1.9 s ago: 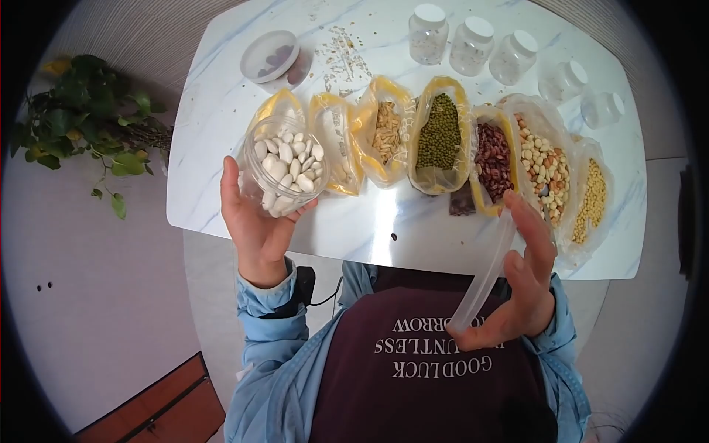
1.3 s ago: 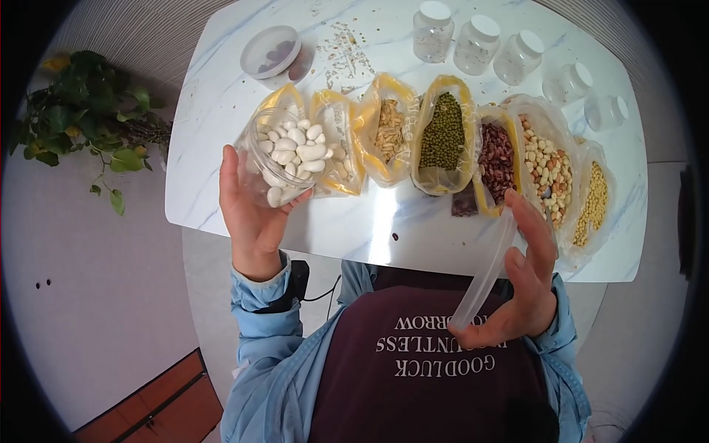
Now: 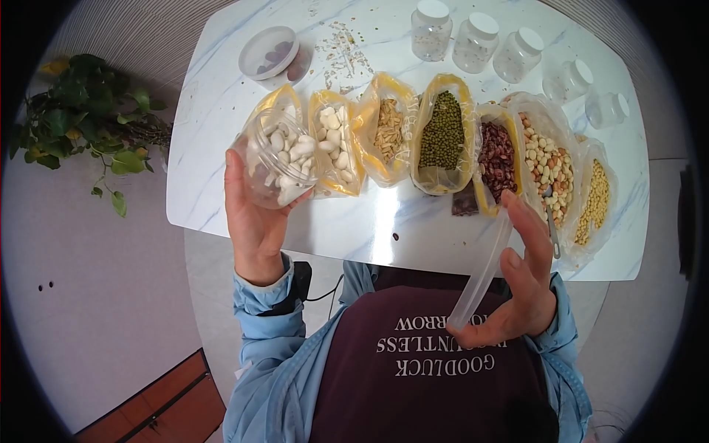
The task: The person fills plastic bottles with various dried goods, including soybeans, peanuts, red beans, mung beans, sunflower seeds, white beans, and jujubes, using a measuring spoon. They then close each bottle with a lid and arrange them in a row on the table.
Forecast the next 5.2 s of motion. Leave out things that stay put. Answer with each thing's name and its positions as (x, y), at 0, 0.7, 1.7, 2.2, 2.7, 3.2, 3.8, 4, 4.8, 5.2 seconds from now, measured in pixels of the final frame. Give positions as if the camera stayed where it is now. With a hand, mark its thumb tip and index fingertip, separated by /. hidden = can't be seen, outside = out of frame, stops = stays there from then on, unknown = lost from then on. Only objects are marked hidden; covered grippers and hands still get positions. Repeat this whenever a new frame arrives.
clear round plastic container: (276, 163) (279, 159) (276, 156) (285, 151) (289, 149) (294, 148) (290, 144) (292, 146) (381, 231) (429, 256)
translucent round plastic lid: (481, 271) (481, 271) (481, 269) (481, 268) (482, 269) (482, 270) (483, 270) (484, 270) (475, 268) (463, 266)
batch of white beans: (292, 153) (296, 152) (289, 159) (292, 160) (301, 155) (310, 148) (337, 139) stops
left hand: (225, 153)/(263, 131) (226, 152)/(255, 128) (247, 153)/(236, 133) (276, 144)/(243, 121) unknown

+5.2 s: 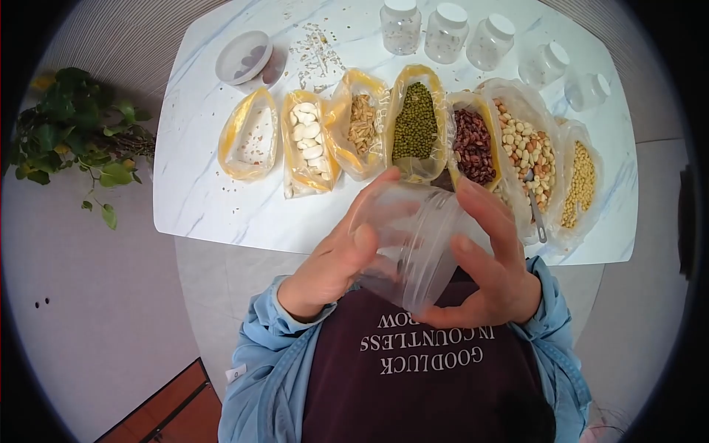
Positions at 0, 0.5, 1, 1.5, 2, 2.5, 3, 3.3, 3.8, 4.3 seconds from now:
clear round plastic container: (401, 244) (415, 239) (406, 238) (410, 239) (414, 240) (321, 105) (323, 57) (319, 53) (315, 59) (315, 59)
translucent round plastic lid: (435, 251) (458, 245) (444, 245) (446, 248) (454, 243) (322, 87) (321, 45) (317, 42) (313, 50) (313, 50)
left hand: (360, 227)/(388, 174) (410, 336)/(369, 161) (376, 225)/(398, 168) (388, 233)/(408, 167) (400, 291)/(437, 213) (353, 158)/(266, 51) (337, 65)/(285, 41) (333, 73)/(290, 37) (270, 72)/(239, 25) (273, 74)/(228, 41)
right hand: (424, 304)/(436, 244) (428, 314)/(464, 191) (424, 293)/(431, 241) (429, 293)/(423, 268) (433, 298)/(457, 211) (439, 282)/(482, 187) (444, 270)/(451, 214) (440, 270)/(444, 217) (437, 273)/(436, 224) (435, 274)/(433, 225)

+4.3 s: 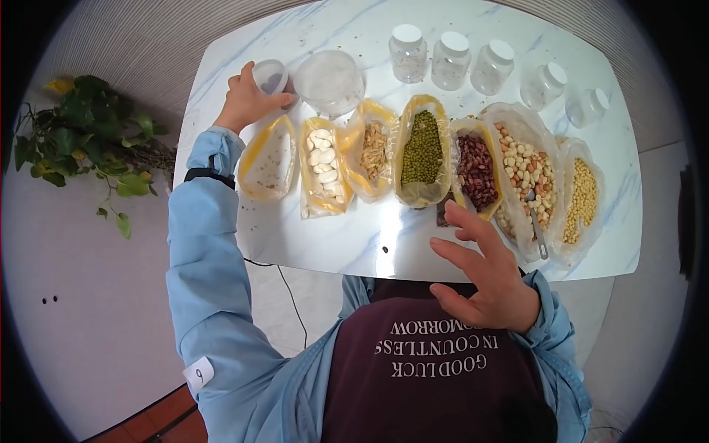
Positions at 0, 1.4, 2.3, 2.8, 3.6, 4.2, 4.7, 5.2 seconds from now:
clear round plastic container: (273, 83) (413, 278) (408, 273) (390, 276) (212, 187) (212, 177) (214, 171) (220, 168)
translucent round plastic lid: (267, 79) (453, 279) (439, 285) (466, 322) (457, 304) stops
batch of red jujubes: (274, 85) (403, 280) (403, 274) (391, 276) (211, 192) (226, 176) stops
left hand: (290, 101)/(247, 66) (414, 342)/(379, 228) (384, 313)/(428, 209) (344, 231)/(434, 243) (181, 190)/(220, 174) (185, 171)/(221, 164) (188, 164)/(211, 159) (205, 157)/(213, 150)
right hand: (437, 288)/(435, 243) (435, 343)/(475, 215) (427, 332)/(437, 243) (437, 349)/(457, 305) (435, 351)/(466, 287) (440, 364)/(467, 281) unknown

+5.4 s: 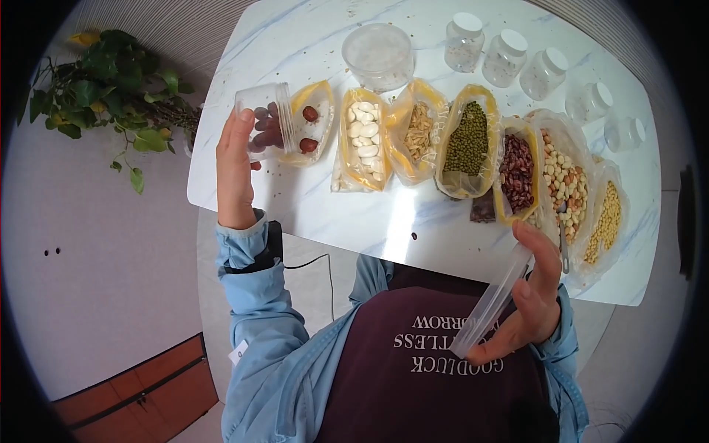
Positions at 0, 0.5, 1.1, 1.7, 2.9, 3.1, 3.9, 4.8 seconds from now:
clear round plastic container: (265, 122) (257, 120) (267, 118) (365, 207) (465, 262) (440, 261) (459, 267) (488, 321)
translucent round plastic lid: (492, 300) (491, 301) (492, 300) (493, 287) (506, 266) (480, 266) (497, 275) (511, 333)
batch of red jujubes: (267, 128) (311, 127) stops
left hand: (247, 107)/(249, 103) (237, 111)/(239, 104) (258, 111)/(232, 100) (271, 179)/(371, 154) (454, 305)/(444, 262) (425, 328)/(418, 196) (438, 336)/(447, 201) (466, 332)/(499, 303)
right hand: (462, 355)/(512, 282) (462, 344)/(504, 286) (464, 348)/(506, 285) (463, 331)/(503, 267) (504, 340)/(512, 198) (470, 355)/(501, 210) (459, 332)/(509, 224) (468, 353)/(536, 300)

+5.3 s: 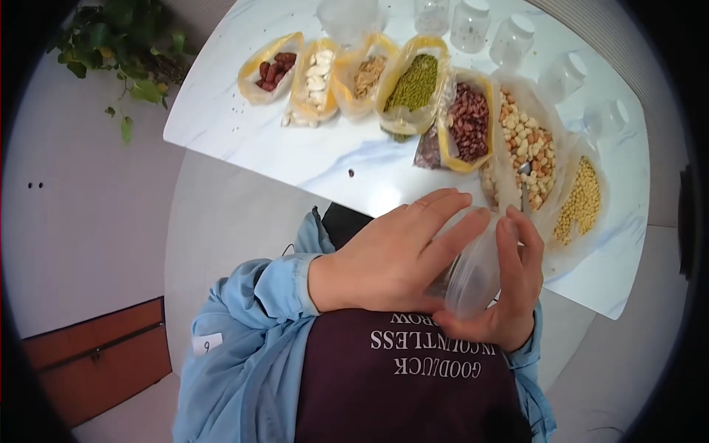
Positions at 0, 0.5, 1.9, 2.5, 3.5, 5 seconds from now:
clear round plastic container: (456, 261) (420, 315) (208, 135) (187, 133) (195, 112) (229, 114)
translucent round plastic lid: (483, 266) (446, 309) (393, 191) (279, 5) (300, 16) (300, 16)
left hand: (439, 291)/(482, 214) (403, 342)/(439, 254) (176, 171)/(199, 109) (184, 158)/(168, 132) (151, 131)/(205, 94) (200, 138)/(210, 93)
right hand: (435, 308)/(498, 223) (428, 346)/(436, 305) (364, 272)/(352, 90) (267, 24)/outside (294, 60)/(295, 59) (541, 259)/(559, 239)

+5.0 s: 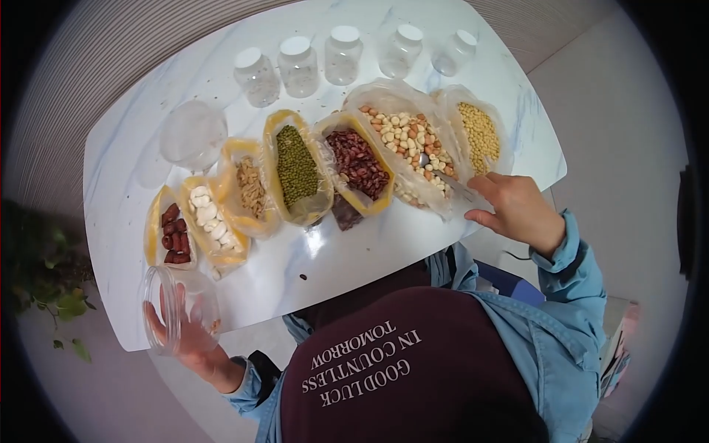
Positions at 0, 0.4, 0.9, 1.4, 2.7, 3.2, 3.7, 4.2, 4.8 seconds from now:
clear round plastic container: (183, 310) (190, 307) (195, 299) (224, 302) (170, 306) (165, 288) (166, 290) (159, 309) (157, 290)
metal measuring spoon: (448, 179) (447, 170) (465, 147) (287, 184) (180, 206) (153, 216) (161, 277) (173, 208) (174, 229)
single red jujube: hidden hidden hidden hidden (162, 230) (131, 249) (172, 298) (182, 291) (183, 279)
left hand: (190, 351)/(147, 300) (204, 352)/(150, 299) (208, 340)/(156, 288) (261, 346)/(178, 288) (219, 302)/(144, 332) (207, 281)/(143, 316) (212, 281)/(140, 321) (192, 304)/(143, 346) (179, 304)/(139, 323)
right hand: (476, 216)/(478, 192) (474, 192)/(471, 181) (492, 156)/(487, 148) (323, 137)/(329, 145) (185, 194)/(197, 201) (154, 188)/(174, 200) (172, 262)/(181, 254) (169, 195)/(185, 189) (172, 212)/(189, 216)

